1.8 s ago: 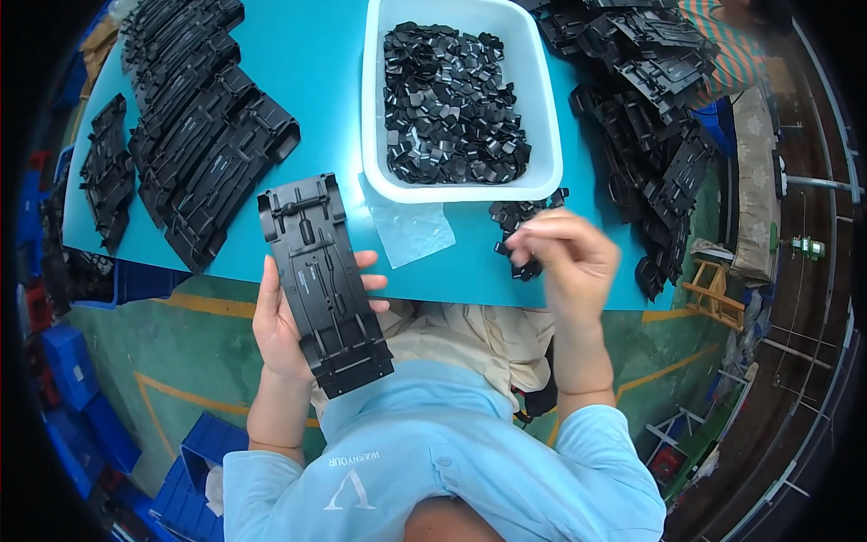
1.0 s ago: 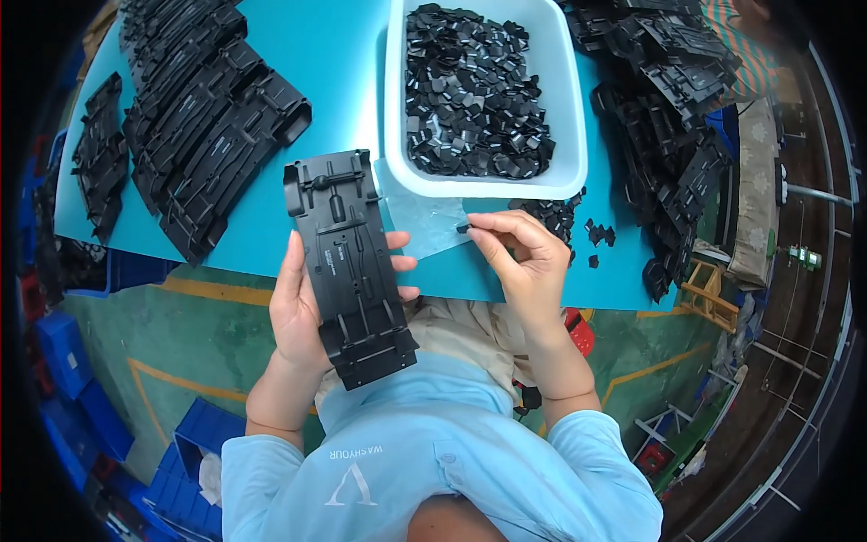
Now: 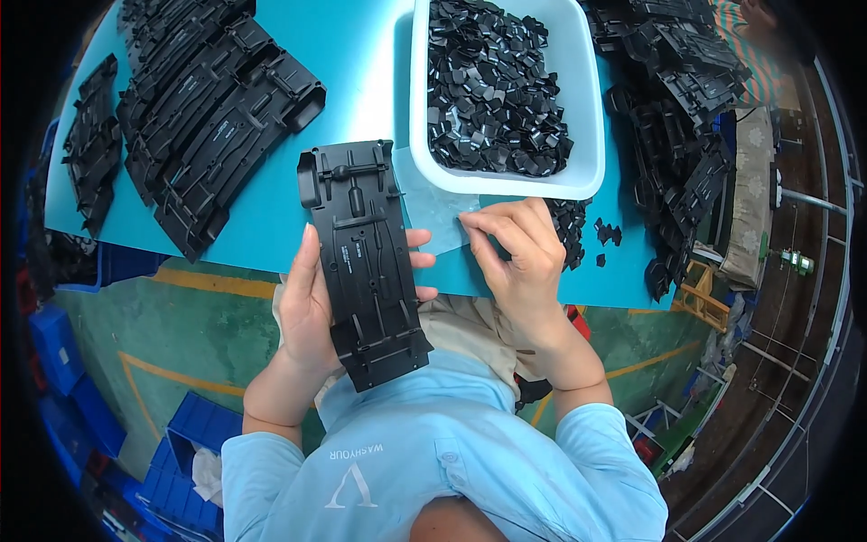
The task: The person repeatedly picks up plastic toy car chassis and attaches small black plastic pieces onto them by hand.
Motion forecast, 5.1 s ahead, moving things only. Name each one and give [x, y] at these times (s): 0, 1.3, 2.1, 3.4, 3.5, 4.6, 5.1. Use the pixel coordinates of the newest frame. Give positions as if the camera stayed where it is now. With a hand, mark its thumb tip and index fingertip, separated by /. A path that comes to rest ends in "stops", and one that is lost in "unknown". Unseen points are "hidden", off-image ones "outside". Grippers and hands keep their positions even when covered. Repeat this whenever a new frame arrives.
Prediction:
black toy car chassis: [364, 264] [365, 264] [384, 317] [400, 342] [400, 342] [408, 330] [410, 332]
small black plastic piece: [459, 217] [468, 241] [415, 265] [397, 271] [396, 271] [402, 277] [401, 286]
left hand: [301, 223]/[391, 209] [302, 222]/[395, 211] [340, 285]/[414, 270] [377, 300]/[425, 271] [378, 301]/[425, 271] [402, 310]/[418, 259] [399, 315]/[418, 255]
right hand: [475, 229]/[470, 216] [486, 251]/[482, 239] [429, 273]/[421, 254] [415, 281]/[404, 268] [415, 281]/[404, 268] [426, 282]/[420, 273] [418, 291]/[416, 278]

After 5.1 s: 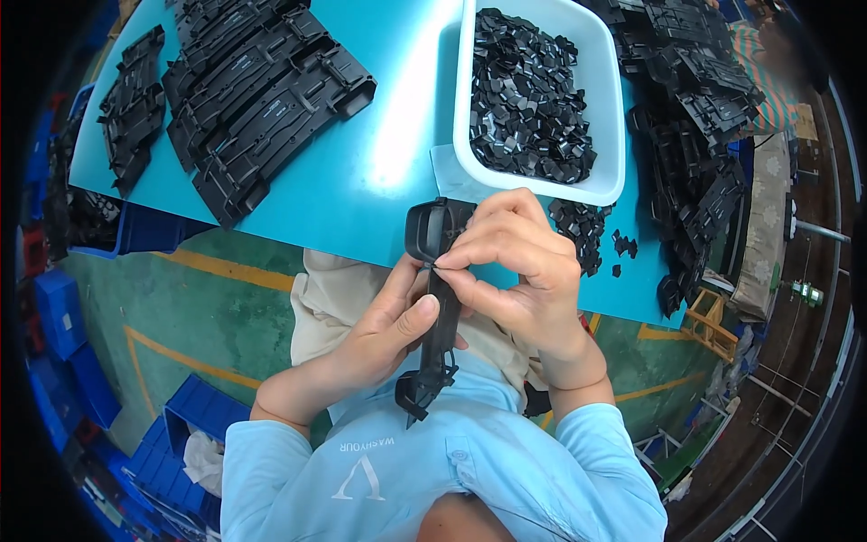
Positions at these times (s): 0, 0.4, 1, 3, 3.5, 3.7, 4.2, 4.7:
black toy car chassis: [438, 309] [437, 295] [196, 84] [146, 90] stops
black toy car chassis: hidden hidden hidden [425, 264] [391, 294] [394, 293] [396, 293] [401, 290]
small black plastic piece: hidden hidden hidden hidden hidden hidden [602, 217] [509, 221]
left hand: [428, 293]/[447, 245] [421, 292]/[461, 271] [167, 41]/[210, 38] [424, 250]/[440, 203] [393, 274]/[412, 252] [396, 274]/[416, 255] [401, 273]/[418, 253] [412, 272]/[423, 250]
right hand: [447, 274]/[449, 259] [448, 289]/[448, 271] [544, 295]/[577, 251] [557, 338]/[558, 336] [578, 236]/[583, 224] [596, 227]/[595, 224] [604, 228]/[603, 208] [524, 229]/[513, 213]

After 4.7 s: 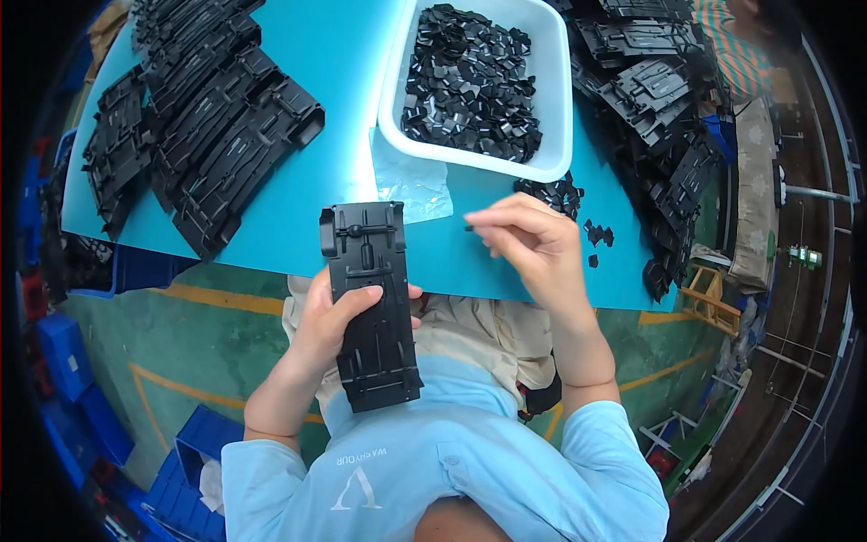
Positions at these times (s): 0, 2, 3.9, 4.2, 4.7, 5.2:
small black plastic piece: [470, 226] [443, 193] [402, 247] [399, 250] [392, 255] [397, 257]
right hand: [487, 232]/[473, 218] [456, 198]/[445, 187] [418, 249]/[410, 242] [417, 256]/[408, 246] [417, 259]/[401, 251] [417, 261]/[408, 251]

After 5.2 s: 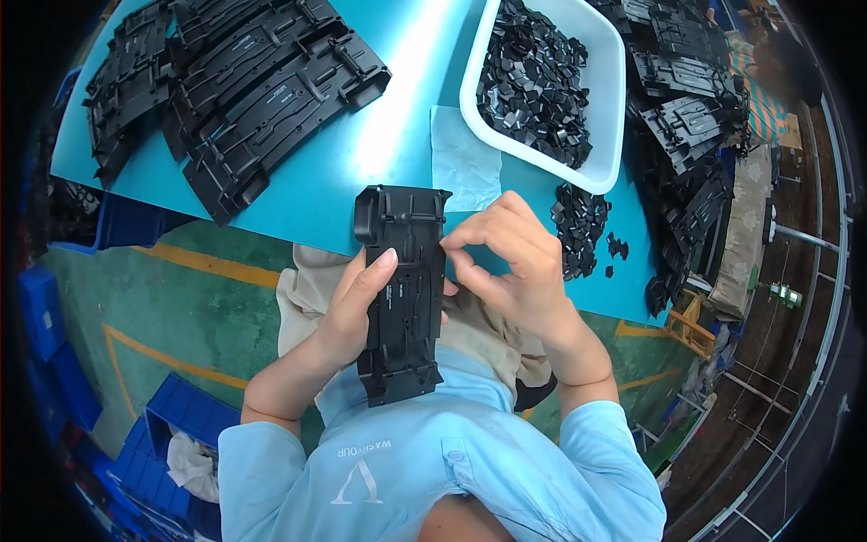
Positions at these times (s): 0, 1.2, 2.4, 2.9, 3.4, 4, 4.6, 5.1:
black toy car chassis: [402, 294] [402, 293] [402, 290] [383, 271] [365, 270] [387, 269] [400, 274] [401, 273]
small black plastic piece: hidden hidden hidden [619, 246] [604, 246] [511, 225] [476, 185] [466, 181]
left hand: [389, 249]/[430, 242] [391, 261]/[435, 262] [365, 249]/[432, 261] [297, 213]/[412, 215] [281, 214]/[390, 208] [322, 205]/[419, 214] [346, 213]/[436, 238] [348, 214]/[437, 236]
right hand: [459, 252]/[457, 241] [463, 259]/[460, 250] [513, 271]/[519, 250] [618, 254]/[627, 241] [626, 263]/[618, 245] [516, 231]/[514, 212] [488, 193]/[485, 180] [481, 192]/[475, 179]

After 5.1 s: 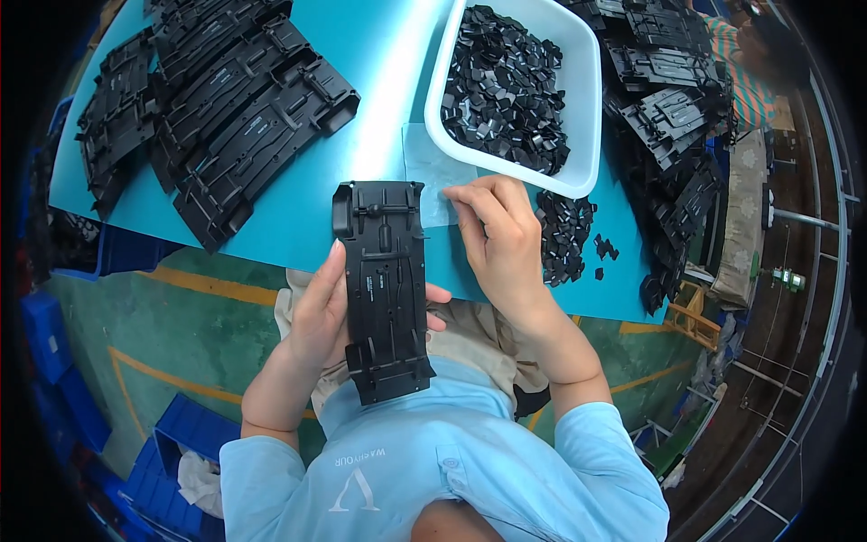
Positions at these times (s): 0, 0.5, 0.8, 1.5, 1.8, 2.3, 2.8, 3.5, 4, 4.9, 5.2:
black toy car chassis: [385, 290] [388, 287] [387, 295] [412, 308] [415, 309] [416, 312] [418, 307] [323, 247] [166, 106] [185, 99] [185, 99]
black toy car chassis: [692, 201] [692, 201] [692, 201] [692, 201] [692, 201] [692, 201] [692, 201] [692, 201] [700, 206] [468, 329] [434, 310]
small black plastic piece: [444, 195] [508, 228] [517, 229] [407, 252] [406, 255] [405, 259] [405, 264] hidden hidden hidden hidden
left hand: [330, 235]/[419, 251] [332, 238]/[423, 251] [333, 244]/[422, 257] [422, 342]/[434, 266] [425, 341]/[434, 267] [426, 336]/[432, 266] [426, 332]/[428, 281] [313, 255]/[323, 203] [136, 79]/[128, 55] [463, 265]/[481, 275] [413, 279]/[437, 252]
right hand: [461, 204]/[453, 192] [513, 222]/[501, 209] [528, 230]/[510, 213] [425, 259]/[416, 247] [427, 260]/[415, 248] [430, 261]/[419, 253] [428, 265]/[424, 257] [517, 261]/[528, 219] [659, 226]/[688, 220] [517, 318]/[534, 218] [575, 239]/[579, 223]

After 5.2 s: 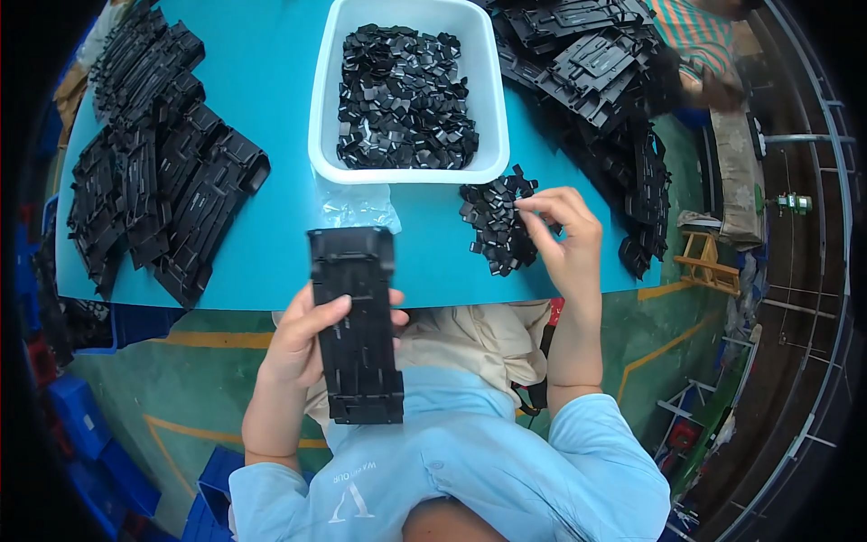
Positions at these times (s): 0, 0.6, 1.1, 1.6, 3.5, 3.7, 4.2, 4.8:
black toy car chassis: [358, 325] [348, 335] [349, 335] [336, 336] [302, 330] stops
small black plastic piece: hidden [511, 210] [468, 219] [451, 234] [373, 211] [376, 212] [381, 212] [399, 240]
left hand: [346, 300]/[373, 270] [316, 311]/[363, 277] [320, 313]/[366, 276] [320, 325]/[363, 279] [336, 333]/[357, 271] unknown
right hand: [520, 223]/[518, 205] [520, 225]/[516, 215] [486, 232]/[478, 215] [465, 246]/[461, 229] [393, 216]/[380, 207] [393, 217]/[382, 210] [397, 216]/[387, 208] [410, 240]/[405, 230]

